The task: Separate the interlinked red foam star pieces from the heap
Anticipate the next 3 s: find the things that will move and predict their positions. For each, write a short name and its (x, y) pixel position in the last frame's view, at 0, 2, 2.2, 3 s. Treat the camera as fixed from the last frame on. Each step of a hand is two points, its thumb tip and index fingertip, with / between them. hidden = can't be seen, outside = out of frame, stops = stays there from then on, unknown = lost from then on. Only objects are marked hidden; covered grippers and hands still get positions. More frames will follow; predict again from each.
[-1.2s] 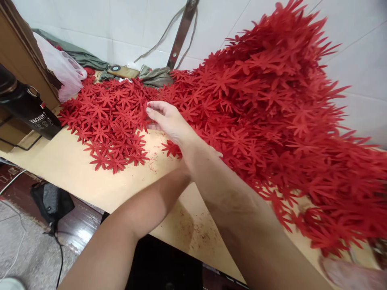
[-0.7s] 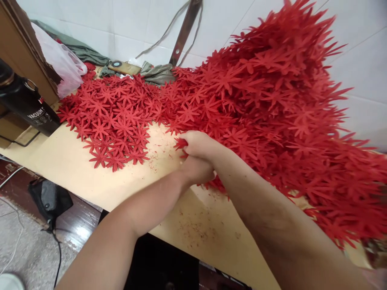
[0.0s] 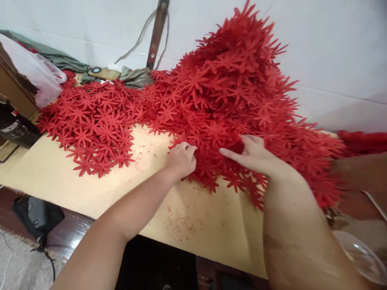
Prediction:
small bunch of red foam stars: hidden (123, 134) (112, 135) hidden
left hand: (192, 156)/(195, 150) (192, 156)/(195, 150) (192, 155)/(194, 151) (188, 148)/(196, 141)
right hand: (218, 151)/(224, 142) (121, 135)/(128, 132) (104, 142)/(110, 134) (201, 128)/(196, 136)

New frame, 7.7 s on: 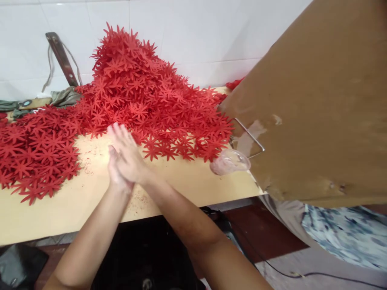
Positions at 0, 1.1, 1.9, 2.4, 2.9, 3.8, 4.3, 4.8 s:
right hand: (109, 151)/(108, 132) (134, 147)/(133, 145) (228, 145)/(226, 147) unknown

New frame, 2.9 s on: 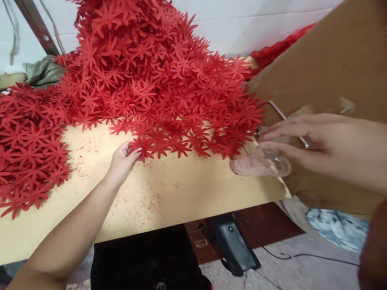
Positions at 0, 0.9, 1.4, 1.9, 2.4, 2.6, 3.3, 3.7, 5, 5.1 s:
left hand: (146, 150)/(139, 146) (137, 144)/(137, 144) (135, 144)/(133, 144) (138, 144)/(135, 143) (141, 145)/(135, 144) (143, 148)/(136, 145) (145, 147)/(141, 148) (144, 148)/(141, 147) (139, 143)/(133, 145) (143, 145)/(136, 146)
right hand: (249, 145)/(252, 144) (146, 145)/(136, 139) (139, 146)/(142, 149) (145, 142)/(148, 139) (142, 146)/(143, 141) (143, 146)/(144, 144) (141, 150)/(145, 145) (143, 146)/(144, 139) (181, 119)/(190, 106) (170, 125)/(173, 113)

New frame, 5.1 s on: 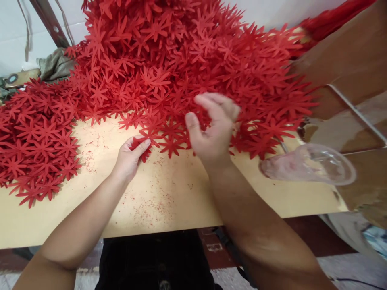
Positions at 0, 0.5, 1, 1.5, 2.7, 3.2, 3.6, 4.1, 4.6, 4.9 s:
sheet of interlinked red foam stars: (181, 136) (181, 136) (181, 136) (176, 139) (172, 143) (172, 143) (169, 143) (173, 141) stops
left hand: (153, 140)/(145, 141) (155, 143)/(153, 140) (154, 134)/(152, 148) (157, 140)/(154, 138) (154, 140)/(148, 143) (159, 139)/(153, 141) (158, 140)/(152, 143) (148, 136)/(143, 141) (152, 138)/(148, 141) (154, 139)/(150, 140)
right hand: (185, 117)/(190, 103) (192, 116)/(191, 103) (147, 147)/(148, 141) (170, 123)/(176, 123) (178, 123)/(175, 117) (165, 129)/(168, 134) (160, 134)/(164, 141) (173, 129)/(178, 128) (177, 124)/(178, 133) (171, 131)/(178, 137)

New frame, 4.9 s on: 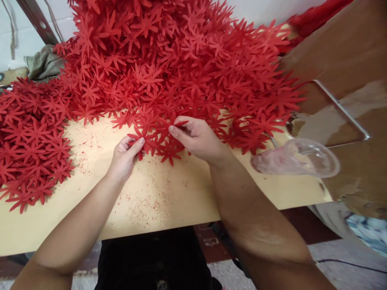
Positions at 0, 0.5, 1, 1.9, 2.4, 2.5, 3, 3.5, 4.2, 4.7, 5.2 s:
sheet of interlinked red foam stars: (167, 141) (166, 142) (165, 141) (164, 141) (165, 141) (164, 141) (170, 134) (204, 133) stops
left hand: (147, 139)/(144, 140) (148, 139)/(143, 141) (147, 140)/(143, 140) (146, 139)/(143, 139) (146, 139)/(142, 140) (145, 139)/(141, 140) (146, 138)/(138, 145) (145, 136)/(139, 147) (153, 141)/(149, 146) (150, 139)/(144, 142) (152, 139)/(149, 142)
right hand: (163, 130)/(171, 136) (162, 137)/(160, 141) (157, 137)/(159, 134) (159, 128)/(166, 134) (158, 128)/(168, 138) (163, 123)/(171, 132) (147, 157)/(145, 143) (179, 118)/(177, 111) (152, 135)/(155, 137) (160, 127)/(171, 122) (145, 141)/(156, 142)

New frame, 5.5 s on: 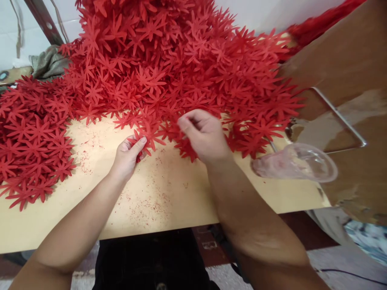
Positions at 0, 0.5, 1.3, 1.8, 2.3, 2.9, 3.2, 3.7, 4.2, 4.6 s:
small stack of red foam stars: (143, 143) (147, 146) (146, 148) (149, 149) (150, 150) (150, 147) (146, 145) stops
single red foam star: (189, 150) (189, 150) (189, 150) (189, 150) (189, 150) (189, 150) (180, 152) (174, 133) hidden hidden
sheet of interlinked red foam stars: (206, 134) (206, 134) (206, 134) (206, 134) (206, 134) (206, 134) (206, 134) (219, 108) hidden hidden
left hand: (149, 137)/(144, 141) (156, 140)/(150, 143) (155, 138)/(150, 144) (157, 146)/(152, 139) (157, 136)/(151, 151) (157, 138)/(149, 148) (156, 134)/(147, 144) (156, 143)/(150, 141) (157, 140)/(149, 144) (156, 143)/(150, 136)
right hand: (178, 116)/(178, 123) (151, 140)/(155, 141) (146, 146)/(147, 138) (167, 123)/(165, 125) (148, 145)/(152, 145) (200, 117)/(211, 95) (176, 154)/(171, 152) (222, 113)/(226, 107) (164, 130)/(165, 126) (181, 108)/(176, 117)

